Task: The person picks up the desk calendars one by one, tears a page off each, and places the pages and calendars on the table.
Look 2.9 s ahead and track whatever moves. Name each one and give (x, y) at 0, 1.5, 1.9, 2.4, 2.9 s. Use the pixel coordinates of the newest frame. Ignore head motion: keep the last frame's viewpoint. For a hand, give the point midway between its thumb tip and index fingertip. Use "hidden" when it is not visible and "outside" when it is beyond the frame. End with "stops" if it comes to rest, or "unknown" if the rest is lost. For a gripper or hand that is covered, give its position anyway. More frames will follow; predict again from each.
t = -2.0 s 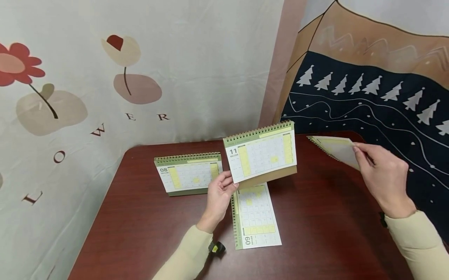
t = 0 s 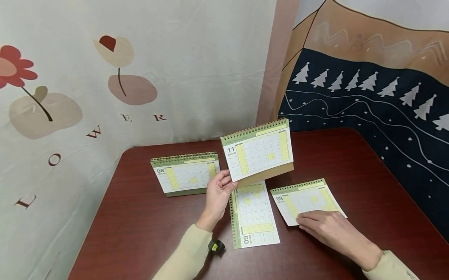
spiral desk calendar with brown base: (258, 152) (272, 155) (272, 156) (274, 158) hidden
left hand: (230, 178) (237, 174) stops
right hand: (294, 226) (303, 177) (304, 157) (302, 151) unknown

